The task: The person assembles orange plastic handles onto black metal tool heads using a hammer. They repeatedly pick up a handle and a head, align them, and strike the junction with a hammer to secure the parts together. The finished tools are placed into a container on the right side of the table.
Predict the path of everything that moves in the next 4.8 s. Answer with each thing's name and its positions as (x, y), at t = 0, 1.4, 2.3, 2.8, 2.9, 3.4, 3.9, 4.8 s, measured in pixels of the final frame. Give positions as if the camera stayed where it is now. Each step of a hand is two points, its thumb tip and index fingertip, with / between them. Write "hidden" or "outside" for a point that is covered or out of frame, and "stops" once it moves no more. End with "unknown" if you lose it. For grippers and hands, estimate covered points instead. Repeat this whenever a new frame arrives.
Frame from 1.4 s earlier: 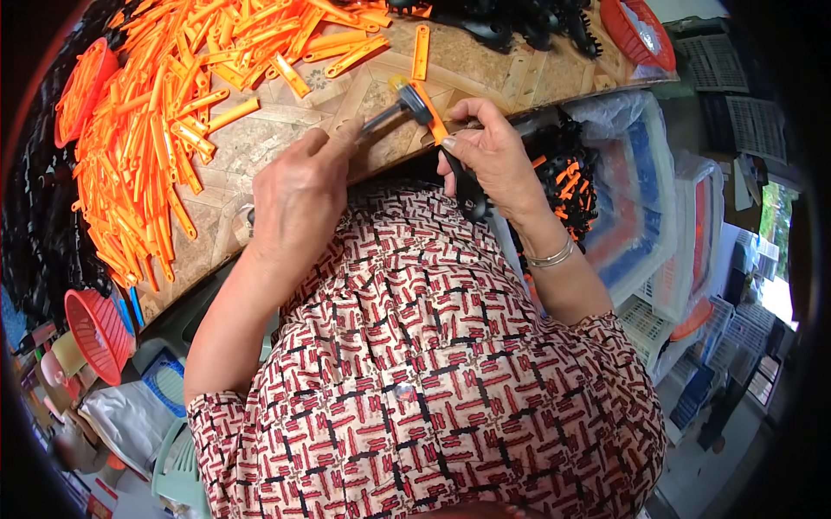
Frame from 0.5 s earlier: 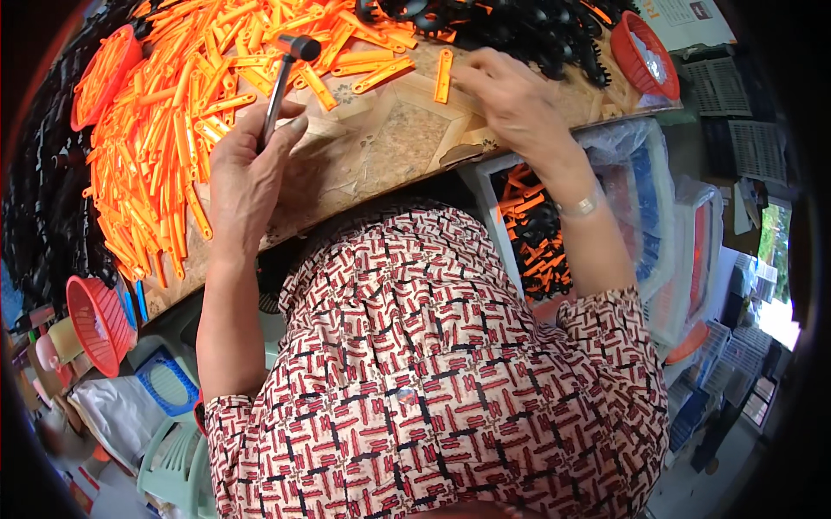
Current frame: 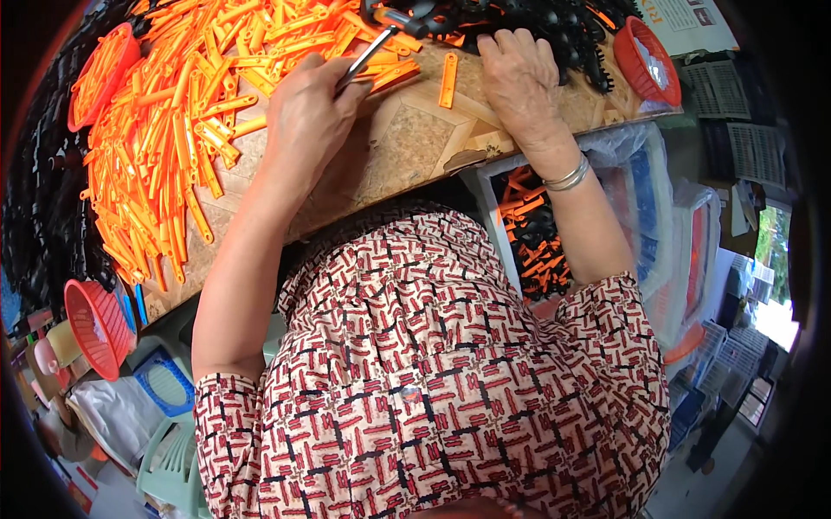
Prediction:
small mallet hammer: (348, 78) (403, 126) (327, 72) (314, 103) (340, 118) (410, 137) (403, 135) (369, 150)
orange plastic handle half: hidden (440, 156) (228, 178) stops
orange plastic handle half: hidden hidden hidden (363, 95) (386, 127) (437, 160) (432, 152) (436, 147)
left hand: (363, 87)/(352, 74) (424, 142)/(422, 142) (345, 94)/(335, 73) (354, 101)/(345, 102) (382, 118)/(374, 118) (432, 151)/(424, 146) (422, 143)/(416, 122) (361, 171)/(384, 126)
right hand: (490, 57)/(489, 56) (474, 179)/(466, 190) (466, 180)/(462, 190) (457, 183)/(455, 196) (456, 183)/(454, 198) (452, 182)/(452, 199) (448, 170)/(451, 199) (455, 174)/(452, 198)

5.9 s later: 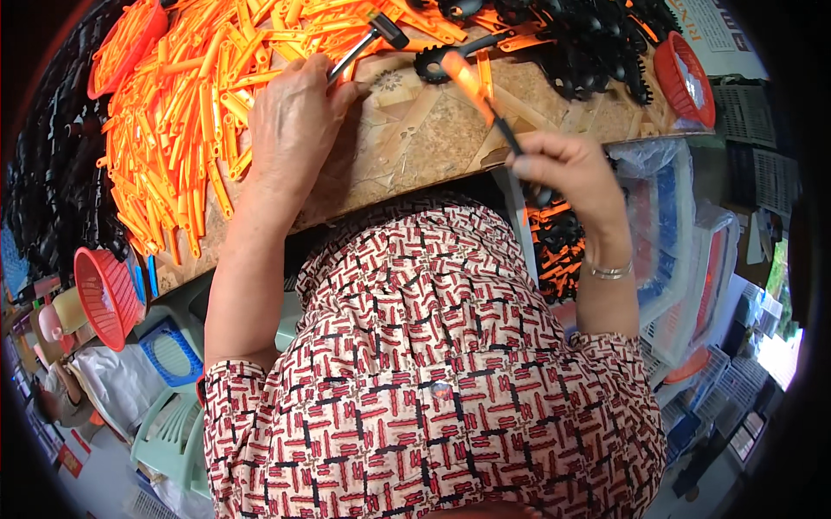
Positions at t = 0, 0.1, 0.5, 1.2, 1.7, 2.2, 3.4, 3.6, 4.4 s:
small mallet hammer: (325, 80) (326, 76) (403, 122) (427, 137) (387, 164) (413, 146) (412, 68) (443, 67) (463, 114)
black pasta server with orange handle: (500, 125) (484, 161) (471, 167) (478, 178) (488, 178) (487, 179) hidden hidden hidden
black pasta server with orange handle: (491, 40) (491, 40) (491, 40) (491, 40) (491, 40) (491, 40) (523, 133) (527, 155) (494, 169)
orange plastic handle half: hidden hidden (441, 135) (456, 137) (467, 140) (463, 141) hidden hidden hidden
orange plastic handle half: hidden hidden hidden hidden hidden hidden (468, 67) (471, 80) (482, 131)
left hand: (347, 82)/(318, 78) (345, 77)/(317, 70) (443, 131)/(438, 144) (467, 144)/(460, 149) (379, 174)/(404, 135) (390, 176)/(431, 128) (436, 83)/(421, 66) (458, 78)/(449, 55) (482, 140)/(479, 134)
right hand: (514, 160)/(511, 165) (498, 197)/(496, 198) (463, 186)/(474, 207) (467, 166)/(464, 201) (476, 163)/(474, 196) (475, 168)/(470, 195) (518, 146)/(526, 123) (521, 166)/(530, 148) (485, 178)/(488, 165)

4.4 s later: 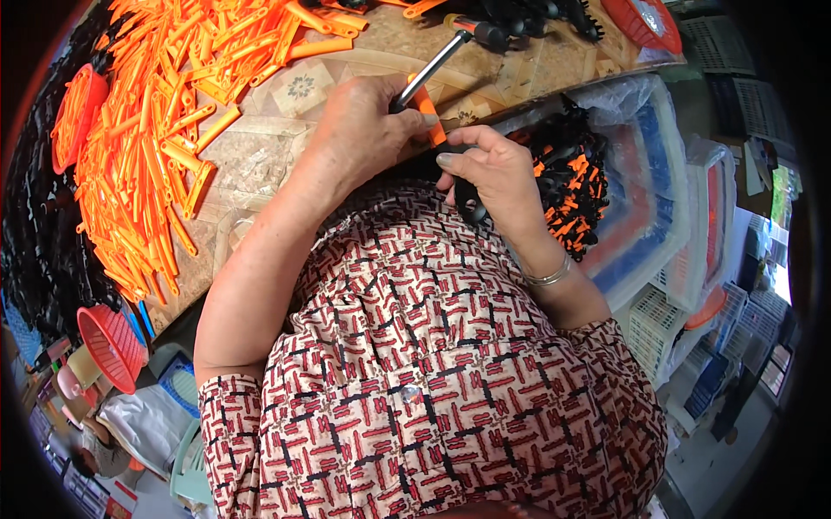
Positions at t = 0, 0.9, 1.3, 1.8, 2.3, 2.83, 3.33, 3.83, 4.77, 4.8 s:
small mallet hammer: (403, 99) (359, 103) (354, 113) (322, 114) (263, 112) (243, 135) (298, 29) (212, 73) (385, 113) (390, 114)
black pasta server with orange handle: (443, 147) (452, 137) (450, 137) (452, 137) (565, 136) hidden hidden hidden hidden hidden
black pasta server with orange handle: hidden hidden hidden hidden hidden hidden (418, 93) (425, 104) (440, 141) (442, 142)
orange plastic handle half: (426, 110) (427, 103) (428, 103) (432, 102) (545, 111) hidden hidden hidden hidden hidden
left hand: (427, 120)/(424, 115) (369, 120)/(366, 89) (354, 138)/(366, 91) (322, 142)/(328, 93) (257, 134)/(255, 101) (249, 148)/(237, 122) (321, 32)/(291, 29) (232, 79)/(212, 84) (406, 127)/(394, 113) (411, 131)/(401, 115)
right hand: (440, 157)/(443, 144) (446, 128)/(455, 163) (448, 128)/(451, 159) (449, 128)/(449, 160) (561, 132)/(560, 145) (449, 5)/(461, 3) (433, 100)/(441, 93) (442, 118)/(444, 103) (448, 154)/(450, 168) (448, 155)/(450, 169)

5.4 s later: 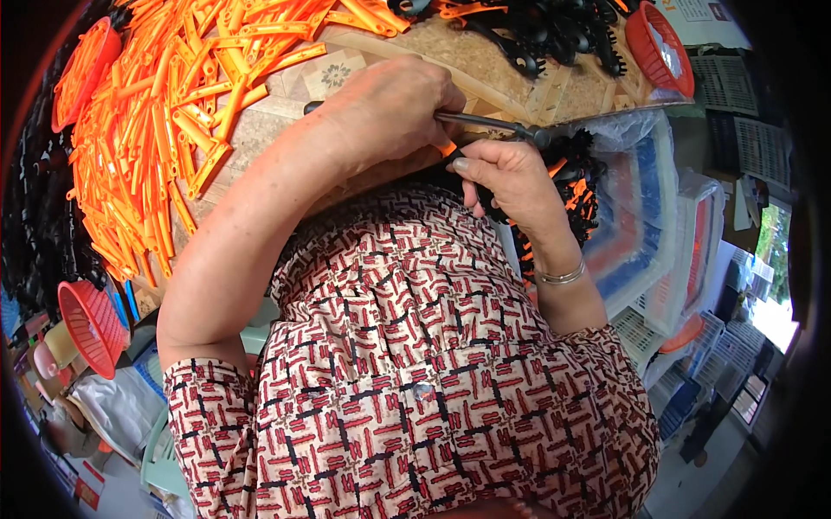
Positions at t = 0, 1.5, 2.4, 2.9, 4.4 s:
small mallet hammer: (435, 115) (370, 167) (254, 196) (293, 186) (159, 135)
left hand: (439, 136)/(442, 113) (376, 184)/(396, 136) (252, 185)/(251, 154) (284, 171)/(296, 131) (174, 132)/(157, 102)
right hand: (454, 157)/(452, 176) (470, 162)/(462, 177) (227, 71)/(190, 59) (217, 53)/(171, 46) (310, 6)/(304, 6)

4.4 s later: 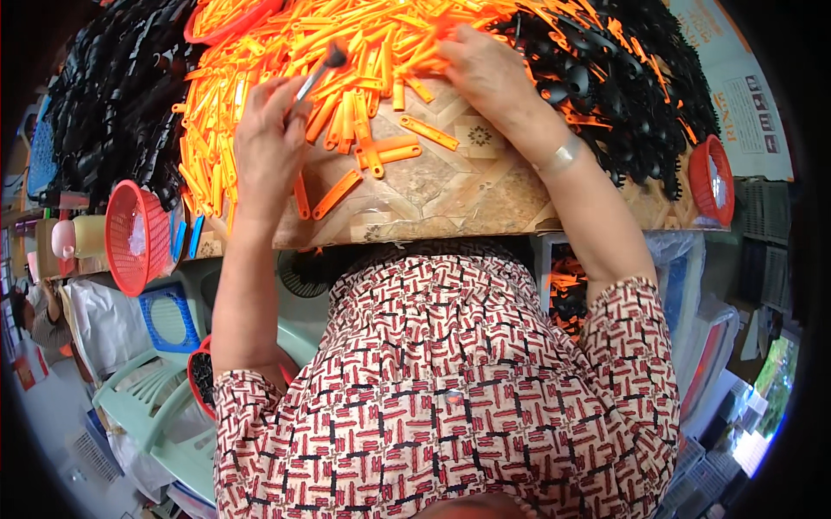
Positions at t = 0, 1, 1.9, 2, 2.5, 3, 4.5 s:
small mallet hammer: (295, 104) (342, 39) (433, 109) (446, 104) (435, 89) (362, 104) (439, 193)
black pasta server with orange handle: hidden hidden hidden hidden hidden (494, 94) (501, 254)
left hand: (308, 108)/(305, 75) (361, 52)/(357, 3) (443, 111)/(466, 74) (460, 110)/(482, 73) (462, 107)/(462, 76) (379, 107)/(388, 95) (455, 212)/(450, 196)
right hand: (454, 60)/(448, 58) (475, 135)/(476, 98) (569, 121)/(568, 82) (571, 121)/(570, 81) (582, 137)/(590, 119) (509, 195)/(520, 176) (503, 268)/(495, 275)

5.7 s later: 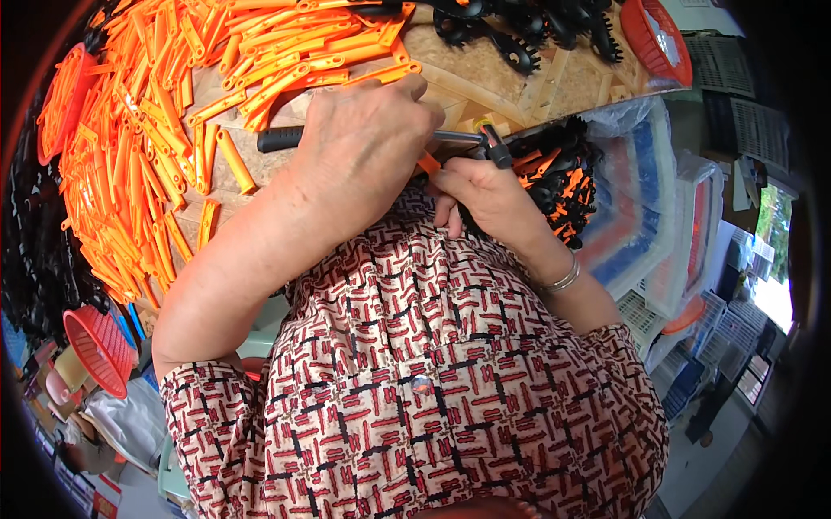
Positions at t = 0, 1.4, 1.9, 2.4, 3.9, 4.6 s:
small mallet hammer: (396, 136) (225, 144) (238, 149) (268, 140) (368, 120) (314, 161)
black pasta server with orange handle: (439, 175) (568, 177) hidden hidden hidden hidden
orange plastic handle half: (423, 158) (538, 170) hidden hidden hidden hidden
orange plastic handle half: hidden hidden hidden hidden (410, 125) (391, 123)
left hand: (411, 146)/(410, 122) (240, 150)/(237, 111) (250, 156)/(242, 119) (298, 138)/(291, 110) (400, 105)/(398, 105) (318, 172)/(319, 128)
right hand: (431, 172)/(430, 199) (569, 166)/(575, 171) (407, 66)/(413, 56) outside (429, 157)/(428, 180) (411, 148)/(418, 173)

